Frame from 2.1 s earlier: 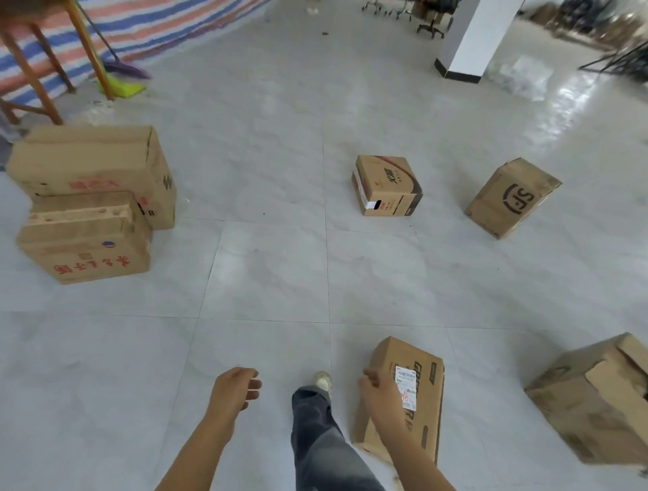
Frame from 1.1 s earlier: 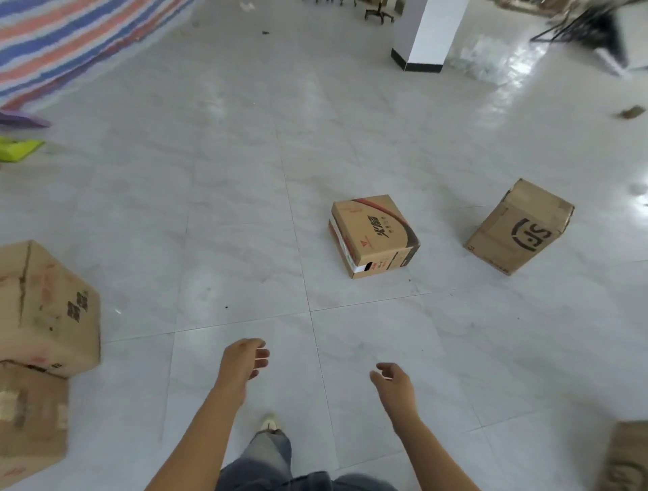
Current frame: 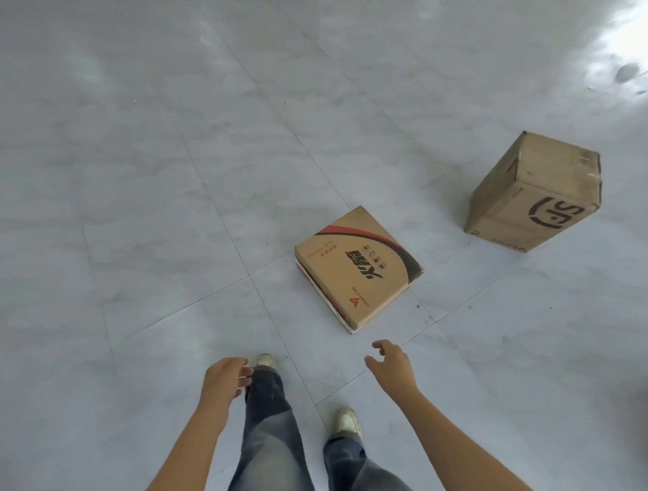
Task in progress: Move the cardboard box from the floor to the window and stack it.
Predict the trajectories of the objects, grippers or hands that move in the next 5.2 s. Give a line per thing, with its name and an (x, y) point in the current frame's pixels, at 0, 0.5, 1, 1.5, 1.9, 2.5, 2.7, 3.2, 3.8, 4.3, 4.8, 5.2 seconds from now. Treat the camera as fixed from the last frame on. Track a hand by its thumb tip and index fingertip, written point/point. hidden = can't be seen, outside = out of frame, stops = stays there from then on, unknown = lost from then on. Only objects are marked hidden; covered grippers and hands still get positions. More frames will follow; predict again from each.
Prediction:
printed cardboard box with white Lexar tape: (357, 267) (357, 267) (353, 270) (357, 255) (357, 254) (363, 267) (364, 266) (362, 262) (428, 275) outside hidden hidden
left hand: (243, 362)/(248, 364) (278, 276)/(281, 277) (301, 264)/(293, 251) (306, 260)/(302, 246) (308, 251)/(304, 238) (319, 238)/(317, 223) (320, 236)/(322, 231) (323, 233)/(324, 228) (392, 189)/(396, 191) outside unknown
right hand: (367, 354)/(373, 341) (338, 309)/(348, 299) (348, 319)/(374, 306) (358, 308)/(368, 307) (369, 303)/(373, 299) (399, 289)/(409, 286) (403, 285)/(412, 291) (405, 282)/(414, 288) (550, 288)/(549, 303) unknown

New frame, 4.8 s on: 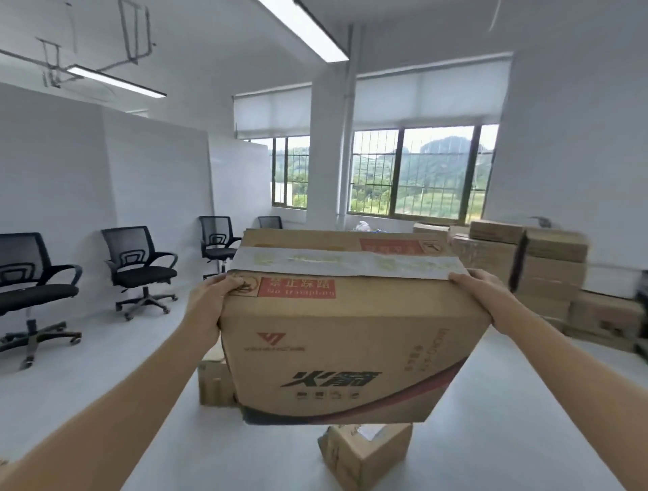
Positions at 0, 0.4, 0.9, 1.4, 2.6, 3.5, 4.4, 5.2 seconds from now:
printed cardboard box with white Lexar tape: (349, 324) (456, 285) (445, 281) (415, 297) (470, 287) (461, 258) (437, 239) (430, 225)
left hand: (243, 280)/(241, 274) (373, 245)/(373, 240) (388, 249)/(386, 246) (379, 265)/(380, 263) (440, 263)/(440, 266) (438, 245)/(434, 247) (421, 232)/(416, 233) (411, 219)/(411, 222)
right hand: (447, 272)/(452, 272) (564, 241)/(574, 241) (511, 250)/(521, 251) (472, 277)/(476, 290) (513, 278)/(516, 286) (490, 256)/(492, 259) (463, 234)/(459, 240) (456, 224)/(451, 225)

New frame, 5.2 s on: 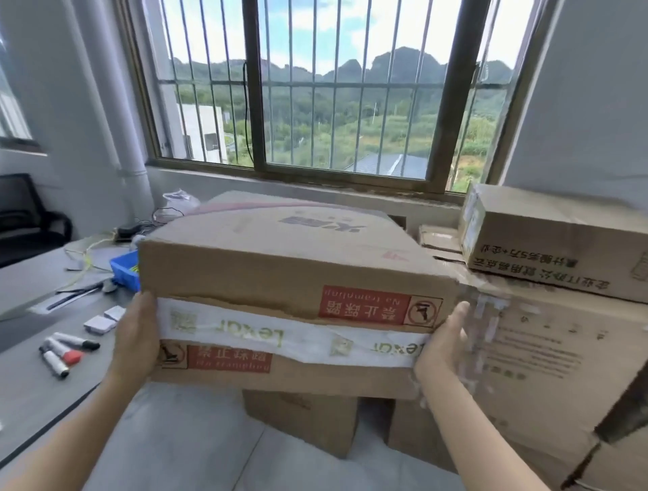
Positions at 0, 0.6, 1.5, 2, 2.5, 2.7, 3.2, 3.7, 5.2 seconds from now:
printed cardboard box with white Lexar tape: (299, 299) (331, 177) (343, 193) (340, 196) (332, 196) (332, 196) hidden hidden hidden
left hand: (148, 285)/(168, 298) (243, 172)/(264, 175) (286, 181)/(295, 188) (292, 210)/(288, 201) (324, 269)/(324, 267) (360, 320)/(363, 320) outside outside unknown
right hand: (466, 301)/(429, 307) (435, 196)/(419, 194) (413, 204)/(399, 209) (409, 209)/(406, 213) (416, 291)/(416, 293) (429, 375)/(424, 376) outside unknown

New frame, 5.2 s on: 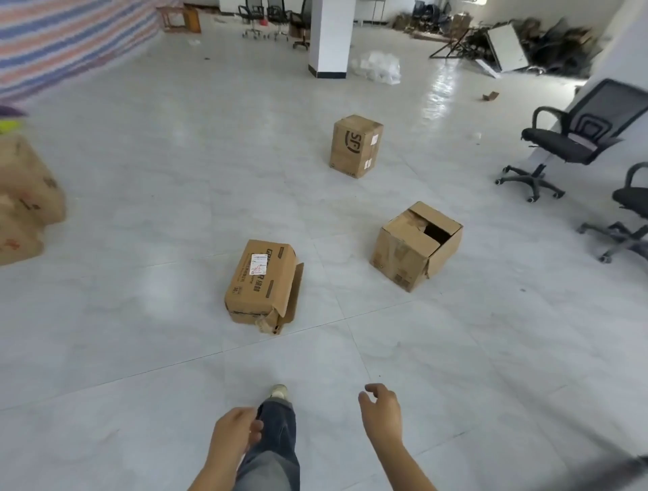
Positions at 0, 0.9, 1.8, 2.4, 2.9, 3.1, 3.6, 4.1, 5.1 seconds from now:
worn cardboard box with torn flaps: (417, 246) (417, 246) (417, 246) (411, 249) (418, 245) (418, 245) (417, 247) (415, 248) (386, 138)
left hand: (255, 411)/(259, 418) (359, 251)/(361, 254) (406, 188)/(408, 190) (395, 230)/(388, 223) (399, 234)/(389, 228) (399, 234)/(390, 227) (402, 238)/(387, 227) (398, 238)/(390, 236) (386, 99)/(377, 105)
right hand: (365, 394)/(365, 386) (421, 281)/(424, 283) (461, 218)/(460, 223) (432, 266)/(428, 269) (429, 250)/(432, 244) (426, 244)/(428, 247) (426, 246)/(448, 250) (431, 250)/(443, 252) (437, 100)/(436, 101)

